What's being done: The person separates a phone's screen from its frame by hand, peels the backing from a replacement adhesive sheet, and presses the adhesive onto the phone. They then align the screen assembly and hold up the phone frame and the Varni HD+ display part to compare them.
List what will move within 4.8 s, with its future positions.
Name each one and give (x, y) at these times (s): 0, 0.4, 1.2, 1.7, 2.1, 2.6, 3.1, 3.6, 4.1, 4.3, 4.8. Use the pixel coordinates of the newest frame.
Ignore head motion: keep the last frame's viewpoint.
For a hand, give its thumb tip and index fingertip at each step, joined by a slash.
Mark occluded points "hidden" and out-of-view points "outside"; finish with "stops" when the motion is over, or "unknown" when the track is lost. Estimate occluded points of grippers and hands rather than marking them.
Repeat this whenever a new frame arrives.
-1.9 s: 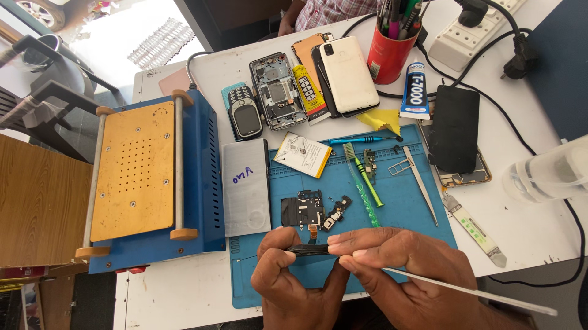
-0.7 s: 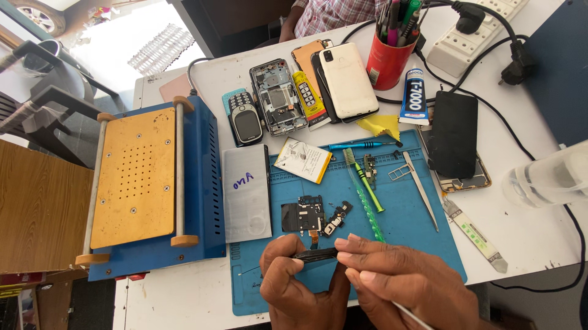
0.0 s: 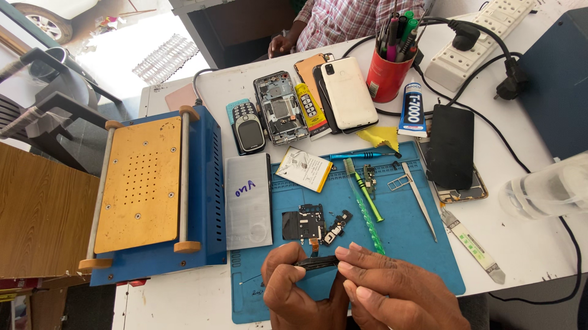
black phone assembly with orange flex cable: (317, 263) (319, 264) (318, 264) (320, 266) (320, 264) (318, 262) (314, 259) (312, 268) (310, 261) (312, 267) (304, 295)
thin metal pry blade: (412, 315) (420, 308) (412, 315) (408, 319) (409, 314) (410, 308) (412, 301) (428, 299) (434, 293) (441, 291) (443, 317)
left hand: (350, 262)/(297, 269) (354, 264)/(301, 268) (354, 265)/(299, 268) (355, 268)/(304, 271) (355, 266)/(303, 269) (351, 261)/(300, 269) (347, 263)/(296, 265) (347, 270)/(293, 272) (342, 269)/(286, 264) (343, 274)/(286, 269) (332, 300)/(273, 293)
right hand: (346, 287)/(361, 282) (357, 278)/(369, 272) (353, 289)/(366, 280) (360, 297)/(369, 279) (352, 294)/(357, 280) (347, 292)/(361, 283) (353, 271)/(364, 264) (360, 275)/(370, 269) (369, 274)/(379, 261) (372, 279)/(380, 269) (366, 307)/(378, 299)

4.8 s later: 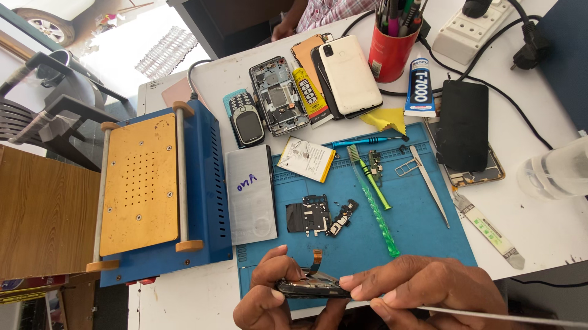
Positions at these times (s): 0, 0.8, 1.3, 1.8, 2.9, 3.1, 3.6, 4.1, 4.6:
black phone assembly with orange flex cable: (312, 288) (305, 275) (301, 272) (293, 262) (308, 262) (316, 265) (301, 261) (308, 258) (311, 260)
thin metal pry blade: (459, 313) (445, 314) (460, 276) (436, 205) (417, 199) stops
black Varni Super+ plastic sheet: (463, 126) (463, 126) (463, 126) (463, 126) (514, 129) (527, 225) (301, 219) (294, 243) (316, 255)
left hand: (342, 291)/(279, 288) (338, 279)/(266, 273) (331, 279)/(262, 271) (324, 275)/(255, 258) (338, 274)/(271, 266) (345, 274)/(279, 268) (347, 274)/(285, 269) (341, 272)/(277, 261) (345, 272)/(280, 263)
right hand: (375, 302)/(388, 294) (368, 297)/(380, 289) (398, 273)/(406, 264) (438, 241)/(448, 232) (561, 163)/(549, 163) (512, 226)/(491, 209) (356, 267)/(352, 236) (362, 269)/(362, 252) (355, 270)/(352, 257)

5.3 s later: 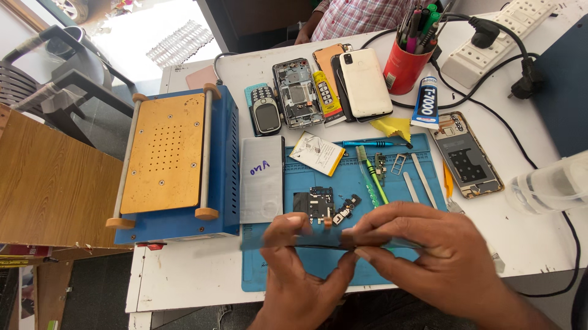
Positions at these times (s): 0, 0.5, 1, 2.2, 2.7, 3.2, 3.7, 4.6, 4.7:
black phone assembly with orange flex cable: (322, 246) (338, 225) (337, 240) (330, 226) (325, 228) (323, 231) (319, 232) (356, 252) (364, 244)
black Varni Super+ plastic sheet: (331, 242) (305, 178) (317, 213) (379, 231) (390, 221) (375, 258) (347, 272) (408, 265) (370, 313)
left hand: (353, 253)/(299, 217) (359, 237)/(340, 200) (358, 236)/(350, 199) (335, 242)/(351, 215) (332, 237)/(350, 212) (331, 237)/(350, 215) (323, 240)/(341, 219) (386, 271)/(351, 246) (389, 272)/(354, 245)
right hand: (371, 261)/(369, 241) (355, 228)/(355, 206) (362, 235)/(368, 222) (364, 242)/(375, 248) (357, 243)/(360, 230) (347, 256)/(349, 249) (342, 278)/(349, 276) (410, 274)/(412, 259) (406, 275)/(406, 250)

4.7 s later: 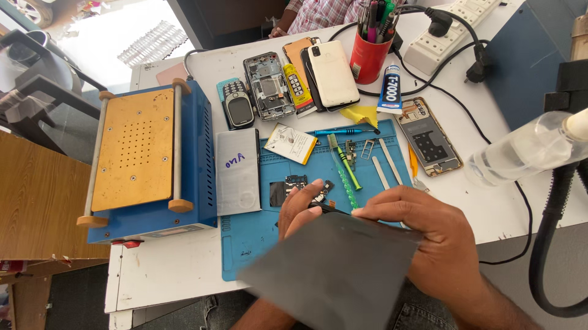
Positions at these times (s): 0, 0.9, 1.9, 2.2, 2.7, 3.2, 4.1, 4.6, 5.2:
black phone assembly with orange flex cable: (329, 211) (314, 211) (322, 207) (316, 204) (308, 189) (309, 192) (304, 198) (305, 191) (308, 191)
thin metal pry blade: (381, 175) (381, 175) (381, 175) (381, 175) (381, 175) (381, 175) (386, 190) (389, 185) (431, 200)
black Varni Super+ plastic sheet: (335, 270) (349, 279) (464, 127) (444, 135) (400, 218) (350, 252) (416, 141) stops
left hand: (354, 237)/(317, 210) (333, 226)/(327, 214) (342, 226)/(310, 195) (334, 222)/(300, 188) (327, 213)/(294, 174) (323, 211)/(295, 180) (327, 221)/(286, 188) (329, 214)/(290, 179) (331, 213)/(295, 178)
right hand: (366, 234)/(364, 212) (357, 239)/(344, 222) (390, 205)/(387, 196) (377, 215)/(376, 206) (352, 206)/(357, 187) (351, 218)/(351, 193) (390, 214)/(403, 216) (398, 212)/(411, 213) (411, 215)/(412, 204)

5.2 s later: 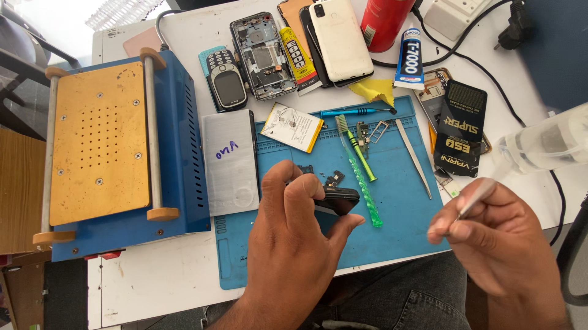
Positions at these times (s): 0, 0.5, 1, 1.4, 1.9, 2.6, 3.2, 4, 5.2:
black phone assembly with orange flex cable: (333, 199) (338, 194) (336, 191) (337, 189) (334, 193) (330, 194) (335, 191) (332, 186) (334, 195)
thin metal pry blade: (474, 199) (471, 257) (452, 258) (426, 263) (442, 259) (421, 260) (420, 256) (425, 256) (456, 252)
left hand: (361, 224)/(317, 186) (359, 218)/(324, 177) (358, 215)/(323, 177) (356, 212)/(324, 174) (354, 213)/(319, 182) (353, 216)/(311, 187) (356, 211)/(317, 182) (354, 203)/(317, 178) (355, 212)/(317, 187)
right hand: (456, 222)/(455, 207) (383, 216)/(398, 201) (370, 213)/(388, 201) (365, 214)/(381, 205) (362, 216)/(385, 203) (366, 222)/(396, 210) (363, 213)/(392, 205) (362, 207)/(388, 197) (375, 209)/(385, 208)

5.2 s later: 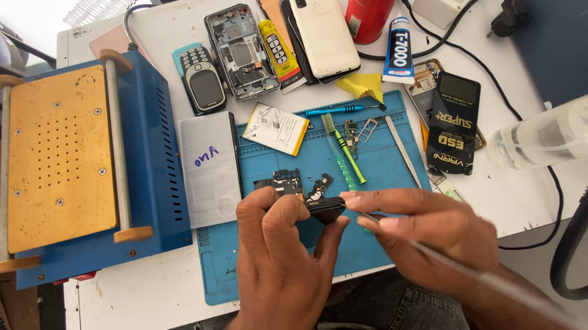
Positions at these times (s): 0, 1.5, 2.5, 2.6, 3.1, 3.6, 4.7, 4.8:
black phone assembly with orange flex cable: (320, 208) (300, 253) (296, 254) (295, 262) (303, 275) (312, 277) (328, 290) (327, 290)
thin metal pry blade: (455, 266) (445, 228) (431, 310) (409, 329) outside (405, 328) (408, 132) (411, 126)
left hand: (344, 224)/(299, 202) (331, 261)/(296, 256) (325, 280)/(299, 266) (324, 281)/(298, 273) (320, 292)/(298, 285) (317, 295)/(302, 284) (328, 313)/(309, 301) (328, 310)/(312, 299)
right hand: (365, 222)/(376, 223) (347, 262)/(369, 253) (344, 278)/(366, 275) (339, 296)/(368, 295) (346, 310)/(374, 313) (337, 298)/(360, 297) (402, 157)/(425, 163) (414, 148)/(438, 160)

